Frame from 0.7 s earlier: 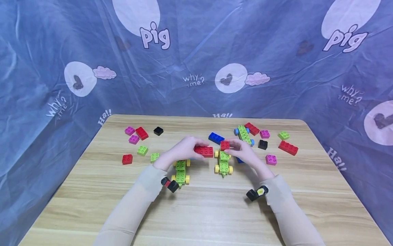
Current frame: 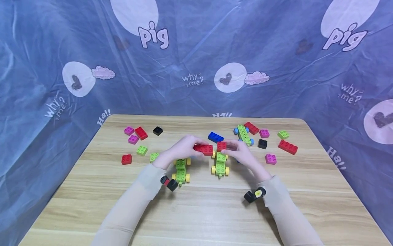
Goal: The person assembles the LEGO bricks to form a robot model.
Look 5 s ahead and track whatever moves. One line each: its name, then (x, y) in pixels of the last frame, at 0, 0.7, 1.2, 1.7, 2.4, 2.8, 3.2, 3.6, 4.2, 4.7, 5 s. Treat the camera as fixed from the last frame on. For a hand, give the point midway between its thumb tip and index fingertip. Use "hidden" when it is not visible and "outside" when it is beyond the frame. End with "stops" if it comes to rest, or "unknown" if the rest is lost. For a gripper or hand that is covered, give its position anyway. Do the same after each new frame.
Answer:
green wheeled LEGO base with small red brick: (221, 161) (214, 164) stops
left hand: (210, 150) (212, 148) (214, 149) (215, 149) (216, 150) (216, 150) (216, 150) (216, 150) (220, 149) stops
right hand: (226, 147) (219, 152) stops

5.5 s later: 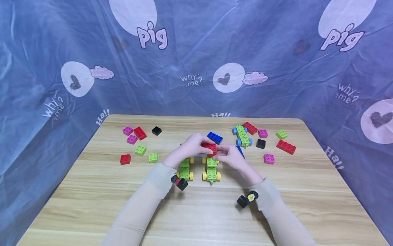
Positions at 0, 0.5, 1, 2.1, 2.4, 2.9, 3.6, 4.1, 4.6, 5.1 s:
green wheeled LEGO base with long red brick: (185, 164) (185, 164) (185, 165) (185, 165) (184, 165) (184, 164) (184, 164) (185, 165) (190, 166) (193, 169)
green wheeled LEGO base with small red brick: (212, 165) (212, 165) (211, 165) (211, 166) (211, 165) (211, 165) (211, 165) (212, 165) (218, 168) (222, 171)
left hand: (218, 149) (218, 149) (218, 149) (218, 147) (216, 144) (203, 142) (193, 149) (194, 150) (199, 152) (203, 156)
right hand: (217, 154) (217, 154) (217, 154) (217, 154) (216, 153) (213, 148) (206, 149) (206, 150) (212, 152) (216, 155)

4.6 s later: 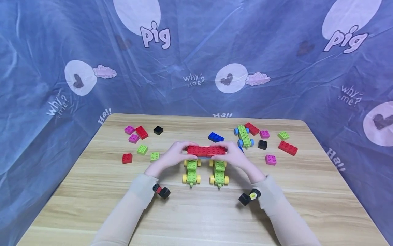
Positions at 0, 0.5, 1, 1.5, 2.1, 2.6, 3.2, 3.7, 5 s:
left hand: (201, 152) (205, 156) (205, 156) (196, 148) (174, 127) (166, 122) (165, 126) (165, 129) (169, 131)

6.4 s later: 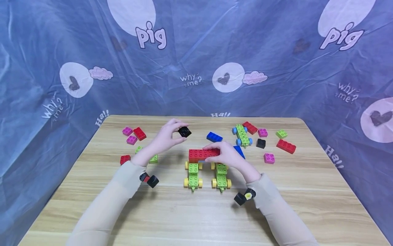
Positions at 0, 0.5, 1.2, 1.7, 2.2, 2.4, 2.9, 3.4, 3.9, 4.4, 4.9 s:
black square LEGO brick: (184, 132) (186, 136) (186, 145) (186, 149) stops
left hand: (191, 132) (191, 136) (190, 146) (190, 151) (190, 152) (191, 152) stops

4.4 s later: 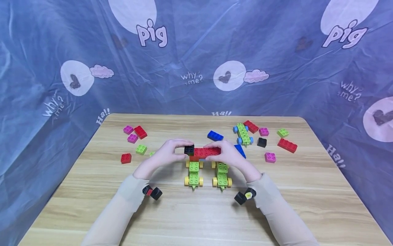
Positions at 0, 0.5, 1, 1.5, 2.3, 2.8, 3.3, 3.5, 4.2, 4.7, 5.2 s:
left hand: (193, 150) (194, 150) (194, 150) (194, 150) (201, 146) (214, 147) (222, 149) (223, 151) (223, 154) stops
right hand: (208, 154) (208, 154) (207, 154) (208, 154) (220, 143) (244, 141) (262, 141) (265, 141) stops

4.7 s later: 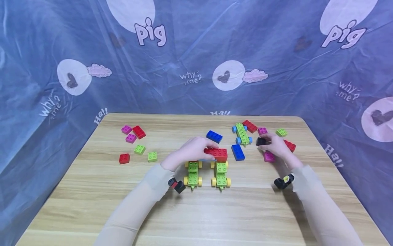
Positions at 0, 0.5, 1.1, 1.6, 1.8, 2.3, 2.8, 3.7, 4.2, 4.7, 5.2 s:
black square LEGO brick: (261, 141) (261, 141) (261, 138) (257, 134) (253, 135) (243, 139) (233, 145) (228, 150) stops
right hand: (265, 142) (266, 142) (267, 138) (261, 135) (257, 136) (246, 139) (235, 146) (231, 151) stops

